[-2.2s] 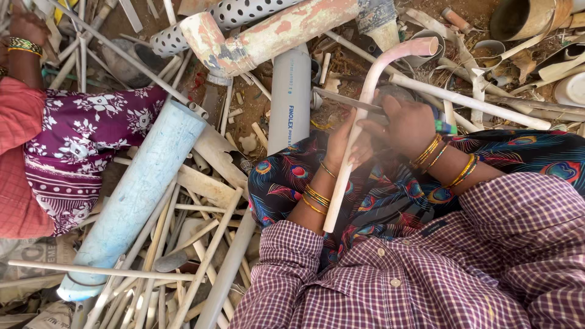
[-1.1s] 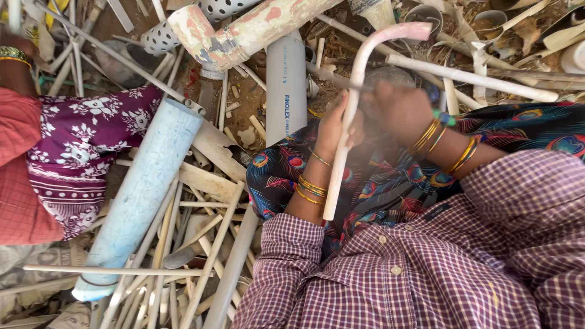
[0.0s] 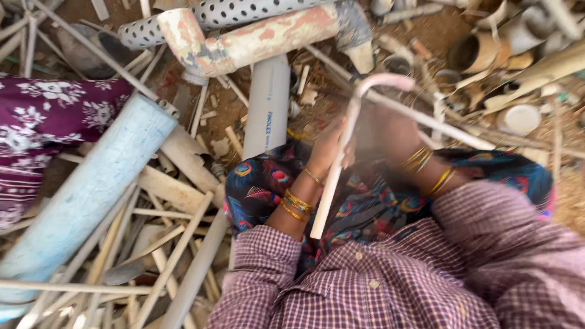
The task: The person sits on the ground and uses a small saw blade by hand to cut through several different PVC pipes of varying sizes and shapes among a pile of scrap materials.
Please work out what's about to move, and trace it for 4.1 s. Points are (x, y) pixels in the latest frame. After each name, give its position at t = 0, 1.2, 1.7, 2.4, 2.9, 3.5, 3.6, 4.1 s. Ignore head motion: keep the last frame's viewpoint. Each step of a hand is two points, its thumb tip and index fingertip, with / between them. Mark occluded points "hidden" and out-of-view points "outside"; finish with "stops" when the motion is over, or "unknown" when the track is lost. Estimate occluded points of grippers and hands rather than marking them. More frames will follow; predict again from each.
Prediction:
bent white and pink PVC pipe: (346, 135) (325, 87) (279, 80) (314, 119) (326, 129) (331, 124) (333, 120) (337, 118)
metal blade with green and blue taped handle: (370, 99) (371, 164) (434, 104) (365, 119) (363, 97) (365, 99) (351, 118) (352, 119)
left hand: (342, 118)/(351, 125) (333, 94)/(326, 82) (290, 82)/(287, 78) (340, 107)/(339, 102) (333, 121)/(336, 102) (337, 117)/(333, 97) (340, 116)/(331, 94) (343, 113)/(330, 92)
right hand: (377, 109)/(381, 104) (356, 133)/(355, 154) (448, 80)/(434, 93) (365, 126)/(372, 125) (368, 113)/(374, 109) (366, 125)/(374, 115) (360, 139)/(364, 127) (353, 134)/(365, 126)

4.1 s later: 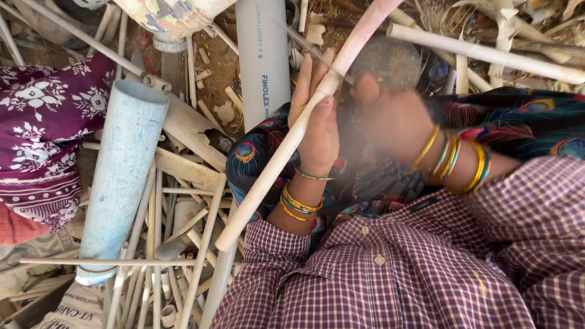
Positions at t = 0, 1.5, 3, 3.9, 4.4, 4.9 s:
bent white and pink PVC pipe: (320, 96) (306, 110) (321, 106) stops
metal blade with green and blue taped handle: (349, 80) (371, 48) hidden (385, 52) (374, 73) (363, 91)
left hand: (325, 93)/(308, 52) (311, 99)/(324, 71) (329, 101)/(333, 66) (319, 103)/(333, 74) (316, 97)/(332, 74) (314, 97)/(331, 77)
right hand: (352, 100)/(366, 89) (379, 69)/(384, 55) (363, 107)/(371, 100) (385, 79)/(399, 71) (375, 113)/(388, 94) (368, 103)/(380, 97)

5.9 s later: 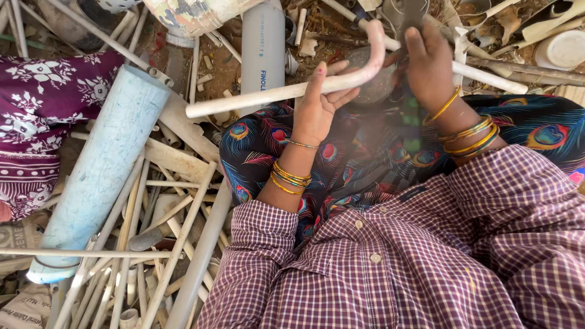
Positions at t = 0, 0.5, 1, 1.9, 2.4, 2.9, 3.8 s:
bent white and pink PVC pipe: (315, 88) (311, 94) (305, 100) (308, 99) (309, 103) (302, 93) (305, 97)
metal blade with green and blue taped handle: (413, 32) (360, 71) (355, 71) (359, 73) (355, 82) (352, 85) (355, 73)
left hand: (319, 70)/(343, 67) (321, 73)/(338, 67) (321, 75)/(336, 66) (327, 77)/(334, 59) (327, 80)/(332, 62) (315, 75)/(327, 64) (325, 75)/(331, 62)
right hand: (405, 33)/(399, 43) (371, 90)/(378, 82) (360, 100)/(371, 87) (366, 91)/(374, 86) (370, 97)/(374, 89) (358, 99)/(368, 92) (365, 85)/(374, 78)

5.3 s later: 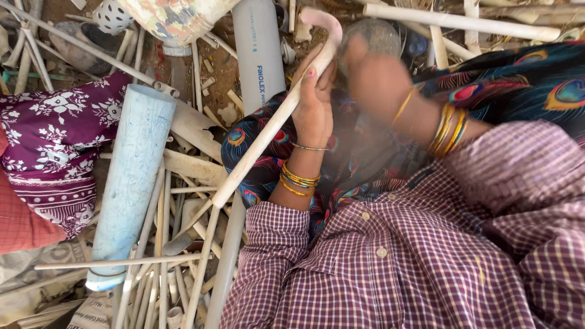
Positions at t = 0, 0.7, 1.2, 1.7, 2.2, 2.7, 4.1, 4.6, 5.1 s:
bent white and pink PVC pipe: (292, 101) (299, 101) (296, 94) (293, 98) (295, 96) (297, 93) (213, 86) (201, 109) (191, 128)
metal blade with green and blue taped handle: (343, 50) (336, 75) (340, 61) (339, 46) (340, 55) (328, 81) (340, 62) (444, 171) (454, 60)
left hand: (311, 72)/(322, 50) (321, 68)/(325, 46) (298, 70)/(322, 49) (293, 70)/(318, 54) (291, 72)/(316, 54) (292, 70)/(319, 55) (221, 71)/(231, 51) unknown
right hand: (354, 89)/(359, 70) (350, 87)/(355, 79) (349, 79)/(352, 66) (345, 81)/(350, 64) (341, 80)/(346, 69) (339, 94)/(341, 80) (349, 78)/(350, 80) (399, 134)/(384, 131) (440, 32)/(428, 54)

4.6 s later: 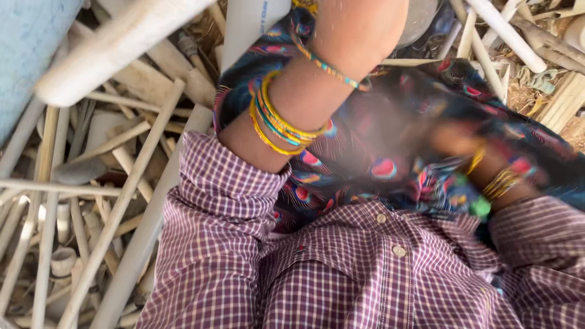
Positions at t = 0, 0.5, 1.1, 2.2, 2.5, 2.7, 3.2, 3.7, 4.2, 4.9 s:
bent white and pink PVC pipe: outside (210, 0) (442, 82) (496, 23) (477, 26) (468, 33) (457, 46) (434, 53) (442, 66) (386, 35)
metal blade with green and blue taped handle: (448, 174) (582, 80) outside (515, 44) (488, 64) (493, 36) (501, 38) (538, 54) (579, 72) (457, 66)
right hand: (423, 120)/(408, 110) outside/(551, 56) outside/(573, 49) (513, 76)/(526, 43) (483, 90)/(501, 74) (470, 70)/(499, 65) (475, 74)/(507, 62) (481, 74)/(502, 54) (575, 61)/(559, 60) (456, 83)/(463, 72)

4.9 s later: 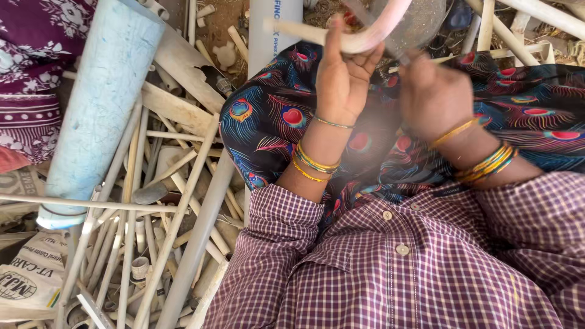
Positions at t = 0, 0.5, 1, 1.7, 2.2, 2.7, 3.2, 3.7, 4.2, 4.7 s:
bent white and pink PVC pipe: (338, 41) (350, 48) (319, 67) (336, 61) (344, 66) (342, 69) (338, 68) (345, 64) (347, 64) (341, 70)
metal blade with green and blue taped handle: (398, 53) (421, 36) (409, 54) (383, 78) (424, 39) (416, 52) (380, 79) (391, 72) (393, 67) hidden
left hand: (333, 26)/(349, 20) (348, 32)/(361, 36) (361, 40)/(361, 50) (338, 34)/(351, 51) (339, 40)/(351, 65) (340, 47)/(350, 71) (336, 49)/(346, 61) (337, 43)/(348, 67) (336, 48)/(348, 66) (338, 49)/(343, 66)
right hand: (402, 68)/(404, 56) (420, 50)/(426, 38) (406, 70)/(417, 62) (395, 85)/(396, 70) (415, 65)/(427, 52) (406, 72)/(418, 55) (391, 97)/(394, 76) (401, 80)/(407, 61) (398, 80)/(408, 61) (441, 37)/(449, 29)

